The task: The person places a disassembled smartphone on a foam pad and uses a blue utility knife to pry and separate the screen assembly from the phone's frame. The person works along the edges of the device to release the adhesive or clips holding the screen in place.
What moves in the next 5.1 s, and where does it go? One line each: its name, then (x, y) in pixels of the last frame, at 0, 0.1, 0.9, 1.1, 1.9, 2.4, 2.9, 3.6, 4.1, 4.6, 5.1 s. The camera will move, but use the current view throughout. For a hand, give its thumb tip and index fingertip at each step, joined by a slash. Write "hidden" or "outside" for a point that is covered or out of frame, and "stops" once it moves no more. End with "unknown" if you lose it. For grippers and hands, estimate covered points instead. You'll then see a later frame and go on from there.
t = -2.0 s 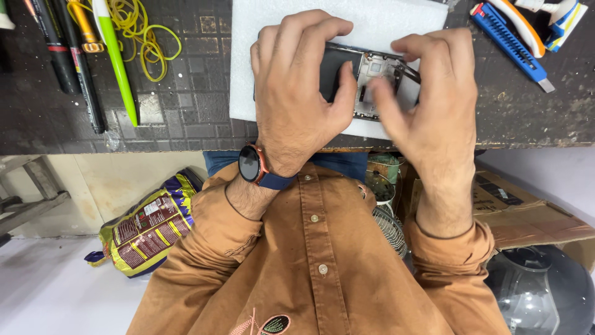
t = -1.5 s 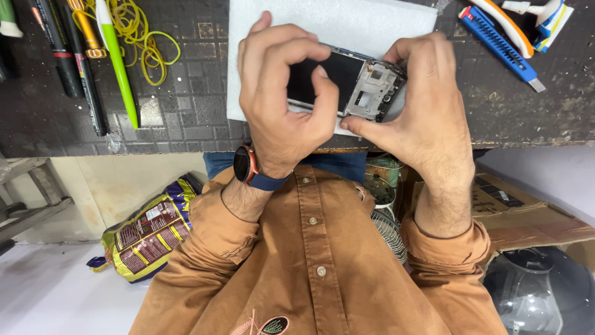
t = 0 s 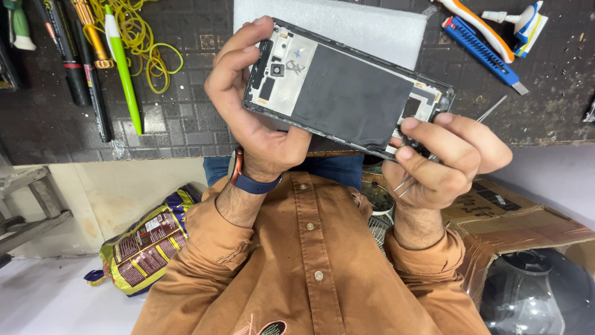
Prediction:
disassembled smartphone frame: (350, 91) (351, 90) (339, 117) (331, 93) (299, 133) (274, 86) (302, 59) (306, 56) (308, 64) (318, 65) (322, 69)
metal tweezers: (446, 149) (449, 149) hidden hidden (436, 177) (437, 121) (411, 57) (407, 49) stops
blue utility knife: (483, 53) (483, 53) (483, 53) (483, 53) (483, 53) (483, 53) (483, 53) (473, 59) (467, 75) (525, 122) (489, 100)
left hand: (315, 101)/(250, 57) (318, 103)/(249, 57) (315, 129)/(220, 56) (306, 138)/(283, 60) (338, 168)/(345, 124) (301, 101)/(316, 82) (325, 66)/(338, 44) (330, 63)/(342, 44) (332, 67)/(344, 46) (346, 78)/(347, 54) (349, 90)/(330, 48)
right hand: (393, 127)/(404, 156) (396, 130)/(405, 160) (393, 145)/(438, 145) (398, 151)/(432, 139) (393, 207)/(402, 184) (461, 118)/(449, 109) (421, 85)/(425, 82) (492, 95)/(500, 80) (504, 105)/(512, 97) (490, 116)/(499, 107) (415, 92)/(456, 93)

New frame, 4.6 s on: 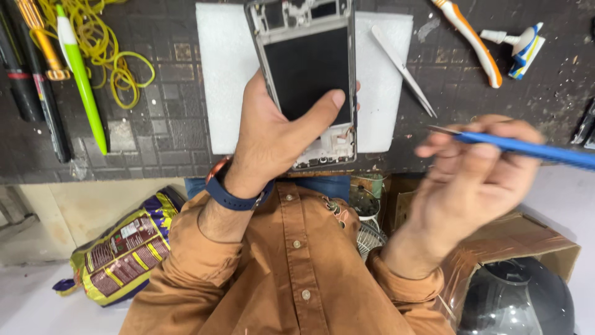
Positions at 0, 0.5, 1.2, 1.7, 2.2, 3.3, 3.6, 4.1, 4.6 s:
blue utility knife: (521, 149) (486, 128) (448, 165) (428, 185) (446, 136) (450, 118) (454, 112) (429, 193) (435, 166)
left hand: (337, 95)/(338, 69) (340, 107)/(320, 62) (344, 107)/(328, 79) (342, 107)/(324, 81) (342, 106)/(318, 74) (344, 105)/(323, 73) (346, 106)/(328, 74) (343, 105)/(317, 69) (343, 107)/(318, 72)
right hand: (485, 141)/(493, 129) (410, 114)/(451, 115) (379, 118)/(416, 133) (370, 116)/(413, 136) (378, 105)/(406, 116) (375, 106)/(404, 110) (380, 106)/(410, 105) (380, 120)/(422, 144) (376, 111)/(415, 130)

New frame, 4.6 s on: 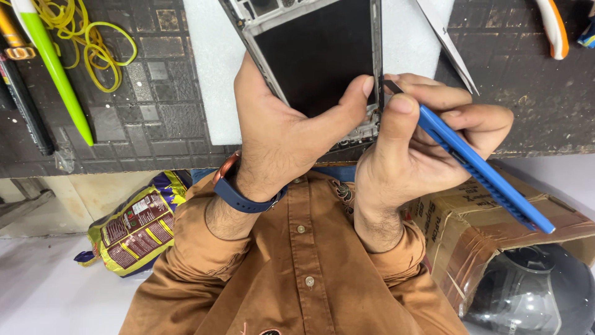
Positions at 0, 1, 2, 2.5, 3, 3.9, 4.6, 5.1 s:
disassembled smartphone frame: (316, 56) (314, 55) (316, 59) (314, 61) (309, 55) (384, 57) (324, 92) (345, 132)
blue utility knife: (479, 165) (478, 172) (462, 194) (505, 117) (492, 119) hidden (486, 210) (531, 259)
left hand: (364, 88)/(335, 44) (362, 86)/(343, 57) (364, 88)/(344, 59) (361, 93)/(343, 59) (355, 93)/(334, 52) (239, 108)/(311, 32) (167, 203)/(253, 5) (224, 206)/(322, 49)
right hand: (405, 93)/(450, 115) (393, 84)/(444, 108) (389, 90)/(442, 118) (396, 85)/(440, 90) (411, 94)/(441, 99) outside (420, 122)/(456, 137) (464, 205)/(525, 209)

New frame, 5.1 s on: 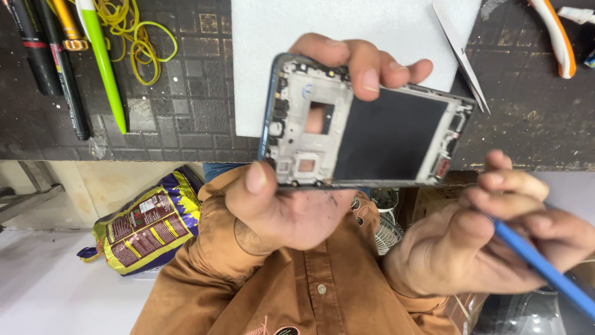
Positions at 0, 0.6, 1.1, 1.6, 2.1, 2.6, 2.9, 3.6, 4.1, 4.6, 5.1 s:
disassembled smartphone frame: (367, 128) (401, 155) (380, 147) (372, 157) (372, 168) (370, 167) (368, 167) (361, 178) hidden hidden hidden
blue utility knife: (539, 262) (509, 296) (519, 259) (511, 263) (503, 289) (496, 287) (490, 284) (409, 319) (445, 312) (489, 247) (488, 239)
left hand: (257, 185)/(347, 55) (305, 200)/(375, 95) (285, 166)/(339, 84) (289, 158)/(342, 113) (281, 162)/(335, 112) (275, 164)/(328, 112) (276, 163)/(327, 113) (274, 166)/(321, 114) unknown
right hand: (475, 207)/(533, 215) (430, 234)/(473, 241) (439, 207)/(492, 220) (430, 216)/(486, 225) (396, 238)/(470, 240) (387, 239)/(460, 240) (384, 236)/(451, 235) (353, 255)/(394, 286) (357, 254)/(398, 263) (378, 222)/(421, 215) (376, 223)/(419, 218)

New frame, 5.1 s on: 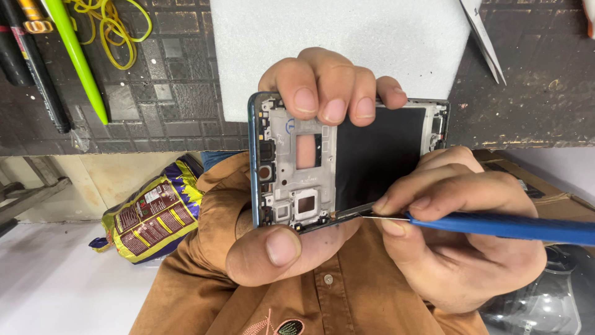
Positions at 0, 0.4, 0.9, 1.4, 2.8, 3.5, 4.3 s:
blue utility knife: (502, 226) (495, 244) (483, 132) (477, 118) (457, 298) (451, 310) (503, 266)
right hand: (379, 210)/(426, 205) (354, 217)/(393, 201) (370, 188)/(383, 164) (374, 196)/(376, 167) (365, 242)/(424, 256) (358, 239)/(413, 279) (384, 219)/(435, 217)

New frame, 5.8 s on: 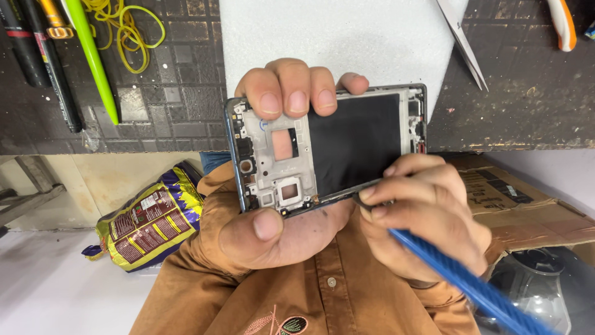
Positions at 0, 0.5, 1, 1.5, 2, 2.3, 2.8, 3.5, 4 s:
disassembled smartphone frame: hidden hidden hidden (330, 155) (332, 154) (334, 154) (335, 152) (341, 152) (345, 155)
blue utility knife: (456, 274) (423, 288) (400, 299) (394, 299) (398, 297) (406, 294) (460, 288) (467, 284) (417, 292)
right hand: (351, 199)/(384, 200) (343, 210)/(378, 231) (347, 222)/(366, 236) (349, 219)/(367, 237) (355, 210)/(376, 237) (364, 206)/(393, 237) (405, 222)/(452, 238) (384, 231)/(437, 236) (351, 240)/(388, 245)

